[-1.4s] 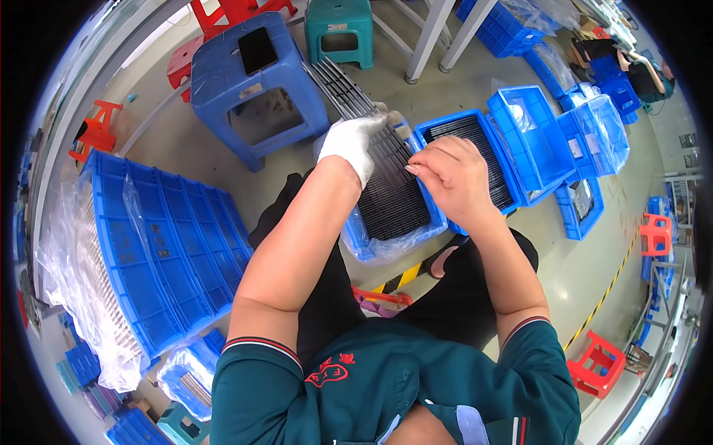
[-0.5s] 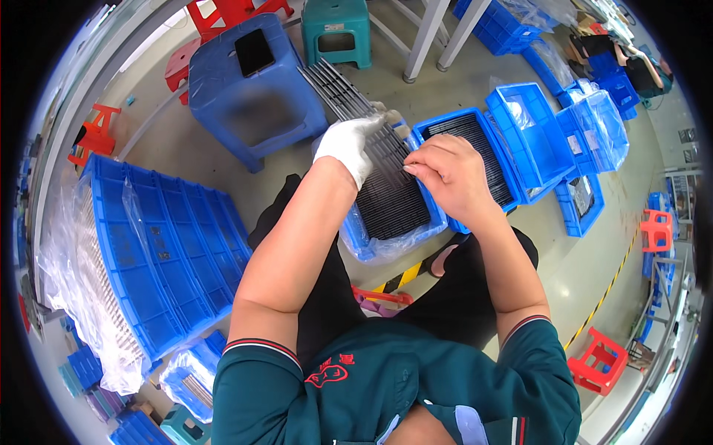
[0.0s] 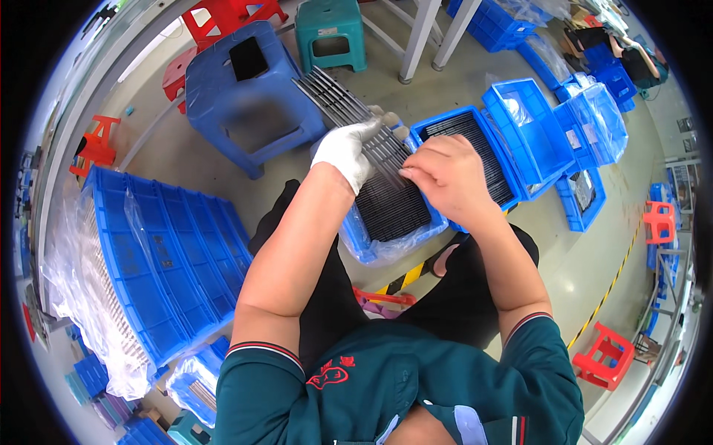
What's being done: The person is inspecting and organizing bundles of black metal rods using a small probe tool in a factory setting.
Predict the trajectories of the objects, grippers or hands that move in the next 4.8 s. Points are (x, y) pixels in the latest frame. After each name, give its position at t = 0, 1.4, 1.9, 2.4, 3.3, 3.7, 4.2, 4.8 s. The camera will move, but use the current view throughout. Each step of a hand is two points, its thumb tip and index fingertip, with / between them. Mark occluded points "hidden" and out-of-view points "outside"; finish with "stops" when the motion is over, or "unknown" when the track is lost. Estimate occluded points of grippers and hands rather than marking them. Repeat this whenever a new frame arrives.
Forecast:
small metal probe: hidden (403, 161) (418, 152) (457, 167) (513, 193) (507, 189) stops
bundle of black metal rods: (355, 123) (353, 116) (361, 123) (382, 200) (362, 161) hidden hidden hidden
left hand: (374, 118)/(379, 110) (370, 105)/(373, 98) (379, 118)/(382, 111) (392, 206)/(393, 205) (365, 159)/(361, 160) (368, 159)/(366, 152) (365, 154)/(364, 152) (371, 159)/(369, 160)
right hand: (410, 173)/(415, 168) (413, 159)/(414, 154) (428, 149)/(431, 145) (485, 155)/(488, 151) (516, 200)/(526, 188) (507, 196)/(517, 184) stops

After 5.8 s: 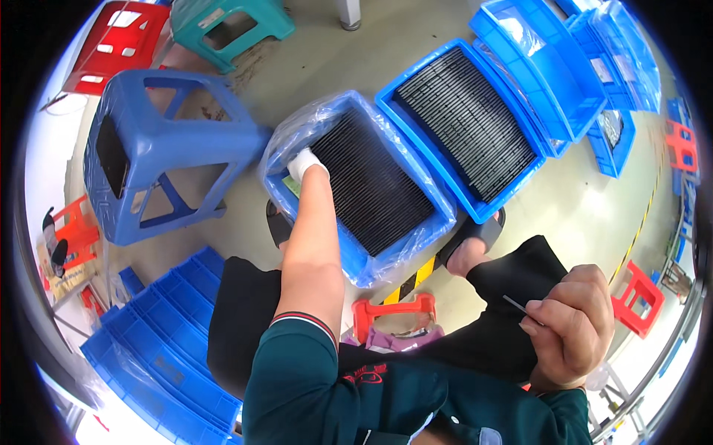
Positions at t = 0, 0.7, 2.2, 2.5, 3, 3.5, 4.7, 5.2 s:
small metal probe: (518, 306) (523, 343) (567, 347) (570, 345) (557, 356) (562, 328) (488, 370) (462, 369)
bundle of black metal rods: hidden hidden hidden hidden (475, 160) (468, 225) (369, 396) (295, 372)
left hand: (301, 140)/(298, 151) (394, 137)/(381, 127) (473, 121)/(469, 115) (475, 120)/(470, 115) (475, 144)/(485, 138) (466, 176)/(481, 174) (336, 407)/(336, 351) (204, 335)/(204, 278)
right hand: (519, 316)/(536, 303) (521, 351)/(539, 343) (568, 364)/(578, 346) (571, 361)/(580, 345) (556, 369)/(568, 353) (570, 329)/(573, 323) (538, 363)/(527, 358) (531, 366)/(521, 348)

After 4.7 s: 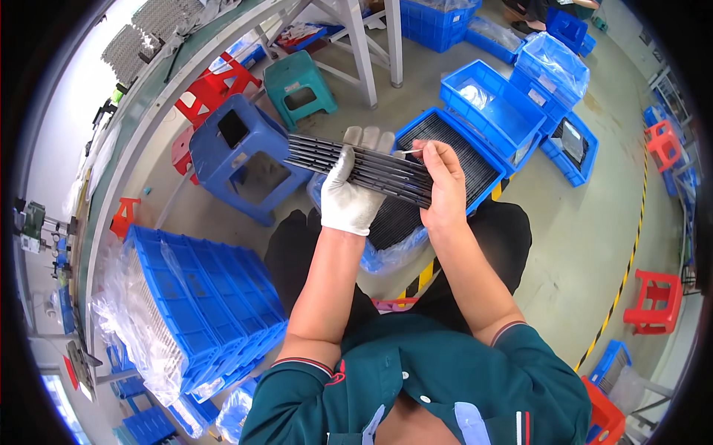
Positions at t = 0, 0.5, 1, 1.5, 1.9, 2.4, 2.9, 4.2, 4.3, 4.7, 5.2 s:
small metal probe: (409, 151) (384, 122) (376, 135) (361, 151) hidden hidden hidden (359, 164) (356, 167) (362, 163) (375, 147)
bundle of black metal rods: (360, 169) (336, 138) (312, 153) (298, 156) (298, 154) (302, 153) (302, 155) (311, 159) stops
left hand: (346, 150)/(351, 129) (317, 119)/(328, 104) (298, 137)/(303, 122) (281, 143)/(284, 127) (283, 141)/(286, 125) (289, 141)/(291, 124) (286, 141)/(291, 126) (303, 144)/(307, 134) (305, 145)/(309, 136) stops
right hand: (432, 146)/(425, 145) (404, 116)/(398, 114) (385, 125)/(381, 126) (372, 148)/(366, 150) (358, 160)/(361, 167) (362, 163)/(373, 164) (365, 155)/(367, 159) (365, 157)/(366, 151) (364, 160)/(369, 154) (366, 161)/(366, 157) (376, 137)/(379, 135)

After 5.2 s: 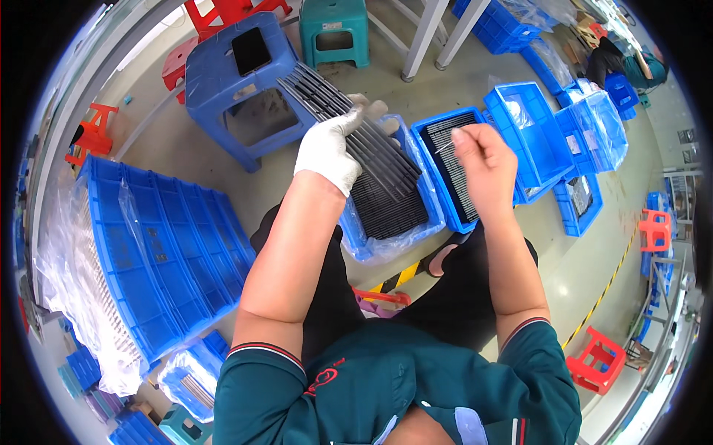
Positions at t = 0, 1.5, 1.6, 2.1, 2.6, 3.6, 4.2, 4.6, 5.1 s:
small metal probe: (443, 148) (410, 166) (410, 166) hidden hidden (401, 171) (407, 169) (411, 167) hidden
right hand: (451, 138)/(453, 137) (417, 164)/(425, 162) (417, 165)/(424, 162) (416, 171)/(418, 164) (412, 172)/(419, 168) (413, 171)/(417, 167) (411, 173)/(414, 168) (417, 166)/(425, 162) (406, 180)/(409, 174)

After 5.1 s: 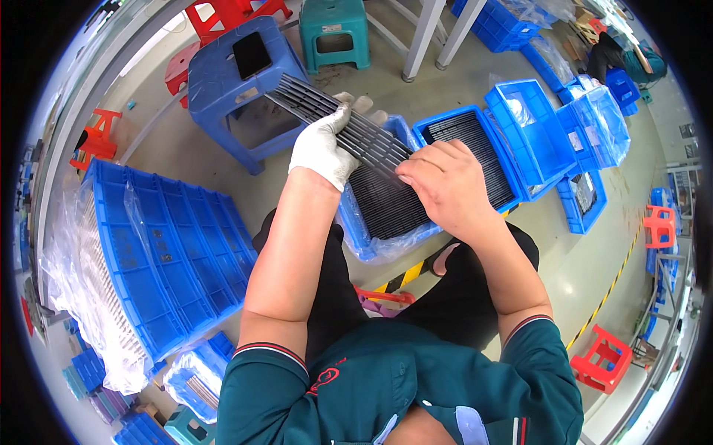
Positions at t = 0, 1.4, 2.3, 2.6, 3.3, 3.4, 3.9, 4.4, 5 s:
small metal probe: hidden hidden (457, 159) (492, 178) (508, 192) (506, 193) (494, 188) (487, 190) (480, 193)
bundle of black metal rods: (342, 127) (345, 123) (361, 191) (371, 219) (367, 159) hidden hidden hidden hidden
left hand: (343, 104)/(351, 98) (345, 104)/(353, 96) (370, 173)/(370, 180) (383, 214)/(381, 216) (374, 153)/(370, 155) (373, 147)/(370, 148) (372, 155)/(371, 148) (373, 146)/(372, 146) (346, 156)/(333, 154)
right hand: (406, 178)/(408, 172) (406, 177)/(410, 175) (469, 156)/(472, 151) (499, 181)/(504, 175) (513, 198)/(520, 186) (511, 198)/(517, 186) (499, 197)/(505, 182) unknown

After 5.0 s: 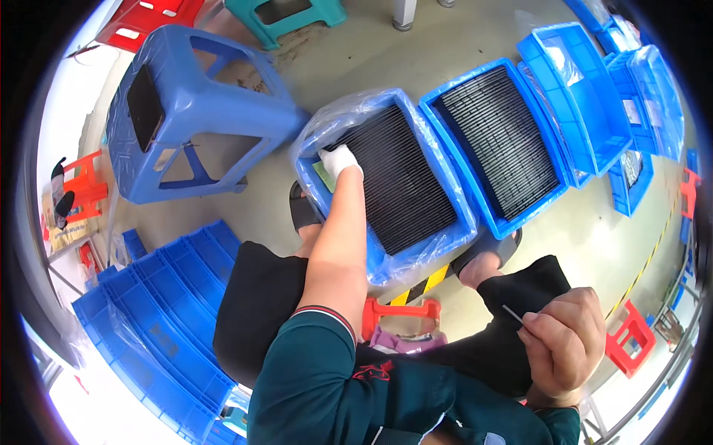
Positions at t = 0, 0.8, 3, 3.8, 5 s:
small metal probe: (514, 315) (510, 329) (539, 378) (438, 398) (520, 254)
bundle of black metal rods: hidden hidden (506, 191) (444, 407) (327, 272)
left hand: (340, 146)/(324, 143) (319, 141)/(313, 141) (516, 207)/(518, 195) (453, 410)/(477, 368) (294, 233)/(332, 163)
right hand: (519, 326)/(533, 316) (515, 352)/(527, 345) (537, 380)/(554, 371) (451, 400)/(436, 385) (558, 274)/(547, 248)

